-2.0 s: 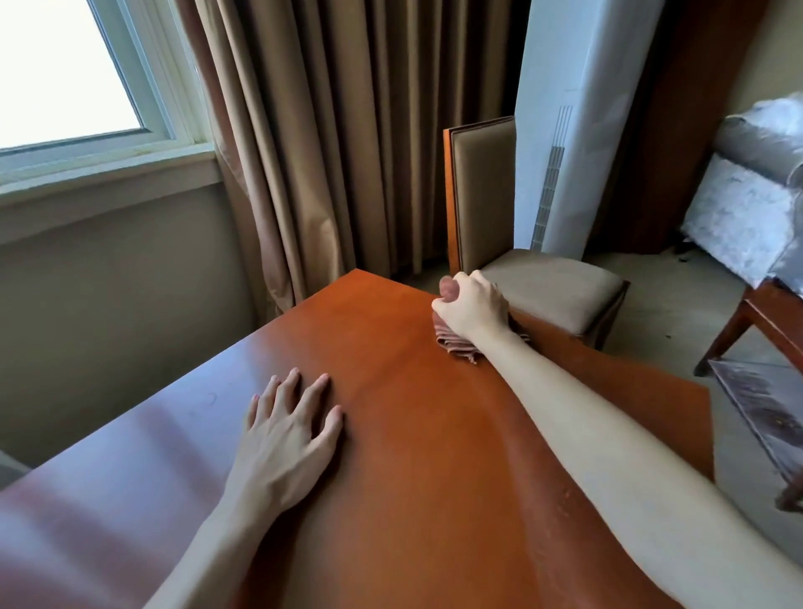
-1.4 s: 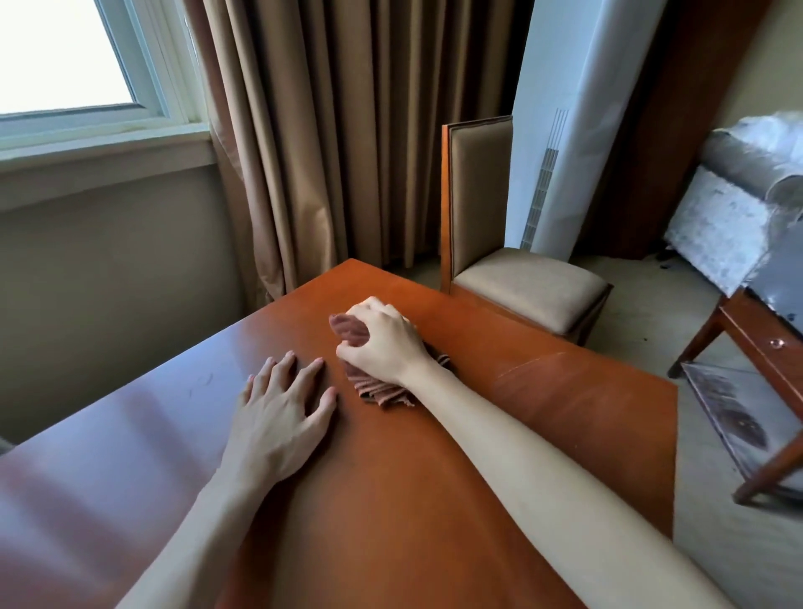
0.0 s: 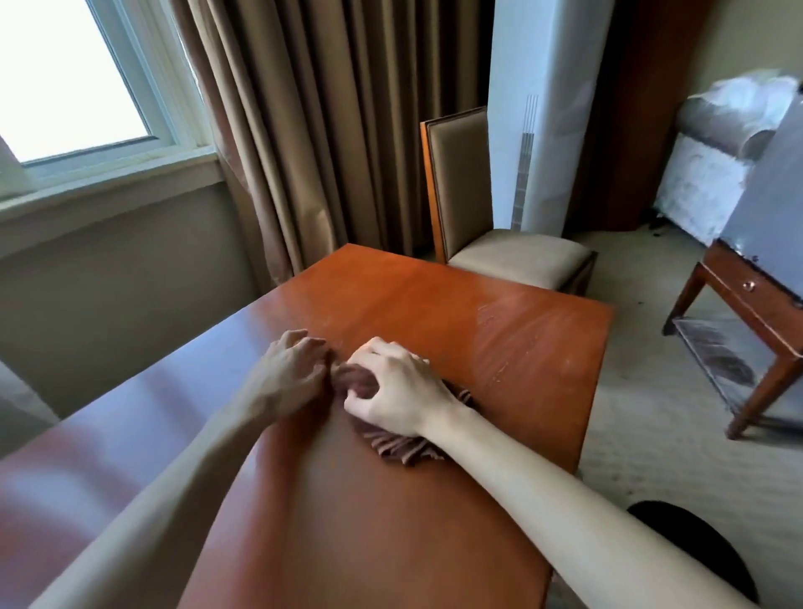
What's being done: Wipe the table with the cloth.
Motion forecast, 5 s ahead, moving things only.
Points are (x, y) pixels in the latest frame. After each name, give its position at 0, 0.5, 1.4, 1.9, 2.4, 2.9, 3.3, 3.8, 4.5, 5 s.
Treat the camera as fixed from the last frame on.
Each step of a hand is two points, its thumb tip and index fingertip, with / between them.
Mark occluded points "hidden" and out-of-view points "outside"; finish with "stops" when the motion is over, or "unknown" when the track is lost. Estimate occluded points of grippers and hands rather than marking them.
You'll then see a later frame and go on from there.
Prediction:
brown cloth: (401, 421) (312, 422) (233, 344) (267, 517) outside (162, 454) (251, 382) (344, 438) (449, 432) (461, 459)
left hand: (322, 365)/(326, 351) (196, 418)/(196, 398) (179, 413)/(193, 379) (178, 429)/(183, 406) (17, 534)/(46, 496) (61, 486)/(61, 456) (72, 488)/(66, 456) (234, 400)/(229, 376) (362, 424)/(357, 386) (343, 606)/(320, 486)
right hand: (350, 398)/(352, 376) (260, 398)/(270, 375) (192, 334)/(194, 324) (193, 520)/(187, 485) outside/(29, 593) (94, 455)/(100, 432) (207, 368)/(219, 344) (291, 416)/(292, 389) (402, 404)/(410, 379) (409, 427)/(427, 400)

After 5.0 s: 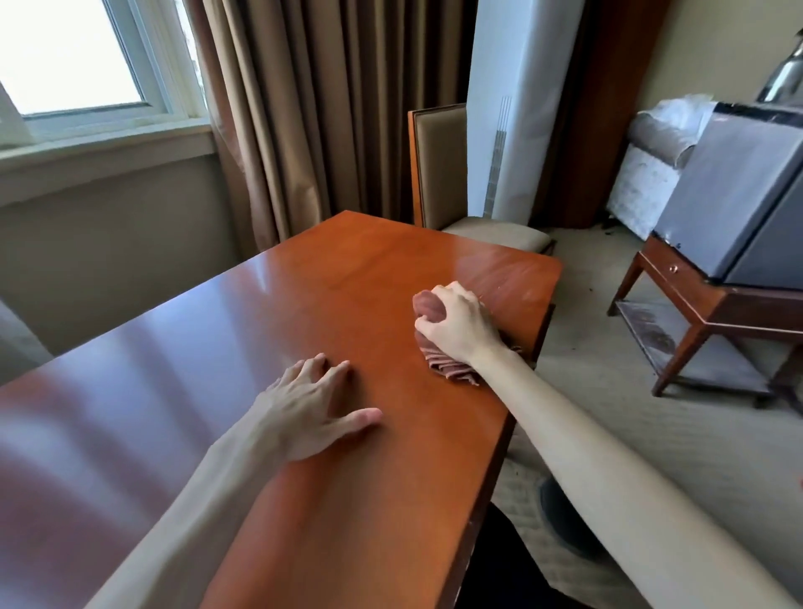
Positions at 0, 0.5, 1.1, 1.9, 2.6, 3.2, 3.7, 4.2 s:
brown cloth: (452, 343) (451, 382) (464, 337) (449, 250) (461, 292) (464, 288) (476, 304) (463, 259)
left hand: (378, 412)/(349, 359) (378, 421)/(348, 362) (396, 344)/(397, 317) (398, 280)/(393, 264) (398, 286)/(394, 270) stops
right hand: (416, 318)/(427, 305) (414, 354)/(425, 340) (431, 307)/(443, 296) (429, 229)/(438, 223) (437, 268)/(446, 262) (440, 265)/(448, 255) (449, 278)/(455, 268) (443, 237)/(452, 228)

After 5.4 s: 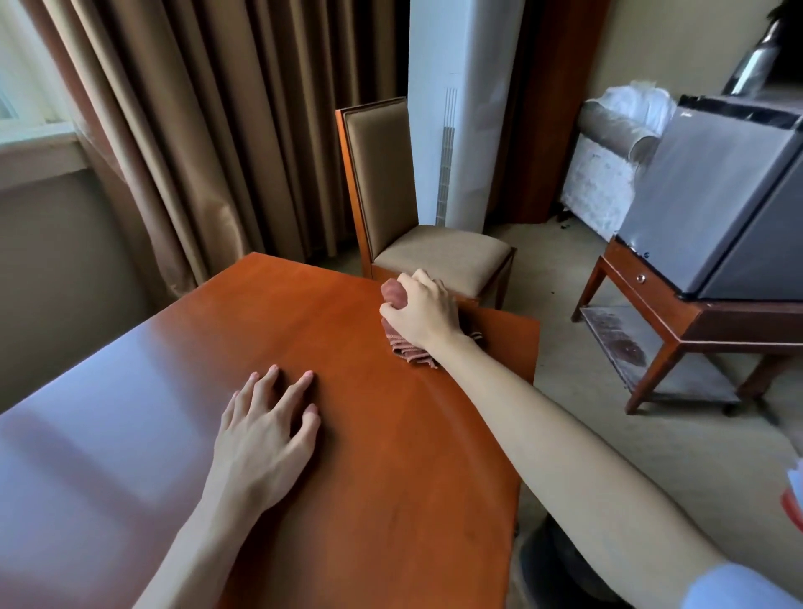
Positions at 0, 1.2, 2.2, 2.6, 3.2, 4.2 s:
brown cloth: (414, 330) (429, 366) (454, 379) (487, 400) (519, 461) (511, 330)
left hand: (310, 407)/(309, 369) (312, 408)/(311, 370) (374, 402)/(369, 367) stops
right hand: (384, 304)/(399, 289) (394, 339)/(408, 324) (420, 350)/(434, 337) (451, 367)/(460, 359) (480, 423)/(482, 401) (486, 305)/(501, 295)

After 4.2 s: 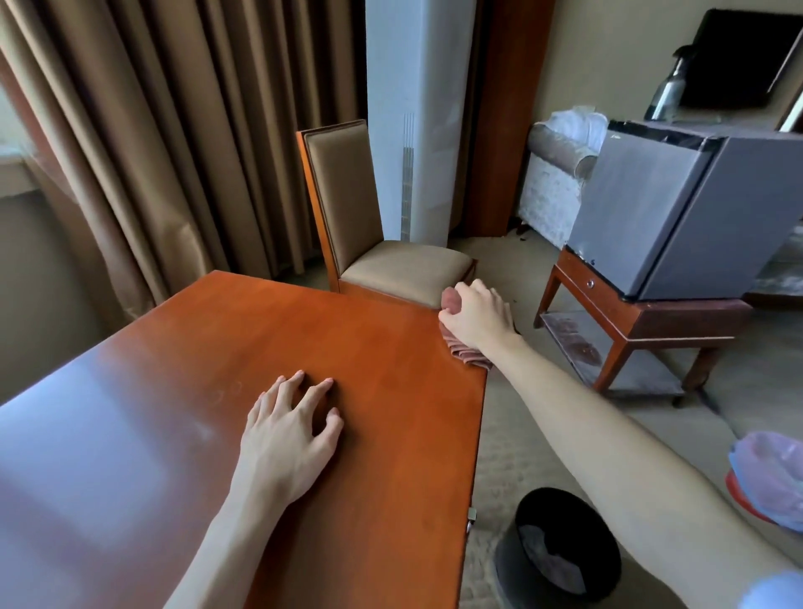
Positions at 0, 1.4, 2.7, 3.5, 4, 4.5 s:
brown cloth: (467, 334) (465, 352) (349, 362) (236, 572) (222, 517) (130, 414)
left hand: (332, 408)/(329, 378) (330, 412)/(329, 374) (317, 408)/(331, 379) (134, 518)/(154, 477) (46, 503)/(47, 480) (32, 515)/(39, 475)
right hand: (443, 312)/(457, 302) (441, 332)/(450, 329) (310, 345)/(317, 322) (152, 577)/(155, 528) (149, 519)/(140, 484) (64, 412)/(72, 390)

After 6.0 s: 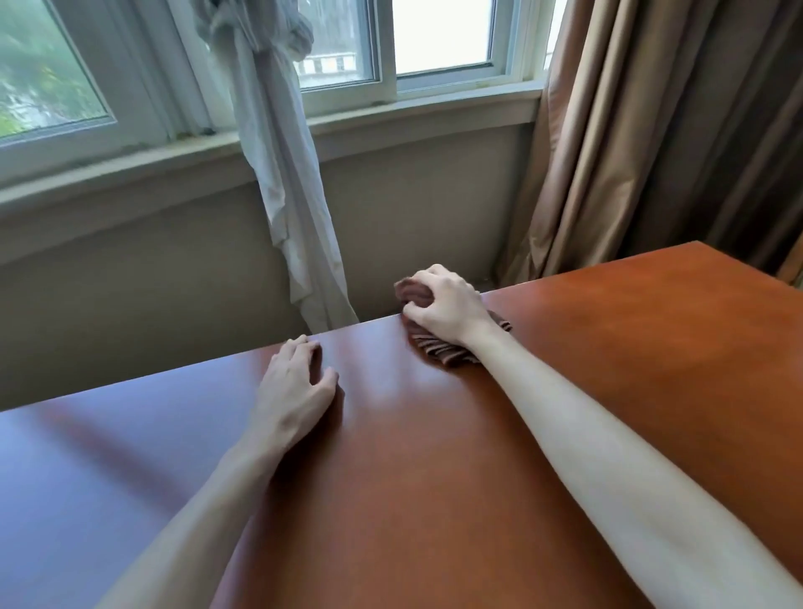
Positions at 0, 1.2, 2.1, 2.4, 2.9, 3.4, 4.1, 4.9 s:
brown cloth: (445, 328) outside outside (771, 596) (705, 520) (627, 337) (689, 512) (656, 436)
left hand: (327, 370)/(318, 344) (597, 589)/(547, 488) (590, 587)/(535, 481) (587, 584)/(536, 482) (583, 425)/(568, 381) (550, 387)/(534, 349) stops
right hand: (409, 309)/(412, 295) outside outside (702, 515)/(705, 473) (645, 459)/(642, 423) (596, 298)/(609, 289) (621, 452)/(610, 416) (611, 382)/(626, 375)

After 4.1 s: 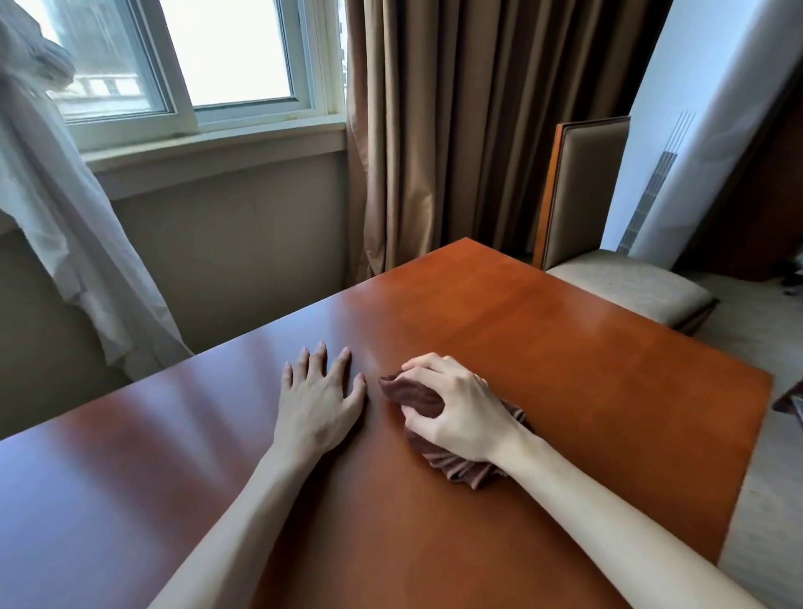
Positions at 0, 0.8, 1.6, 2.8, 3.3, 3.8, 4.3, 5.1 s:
brown cloth: (454, 433) (438, 387) (390, 310) (367, 308) (434, 406) (477, 299) (453, 287) (423, 275)
left hand: (359, 375)/(346, 345) (358, 375)/(347, 345) (358, 372)/(345, 341) (332, 365)/(316, 337) (340, 356)/(323, 352) (387, 323)/(373, 307) stops
right hand: (406, 406)/(399, 382) (401, 356)/(413, 348) (360, 288)/(370, 288) (334, 296)/(334, 286) (388, 384)/(385, 363) (452, 273)/(462, 271) (422, 274)/(423, 263) (397, 260)/(404, 257)

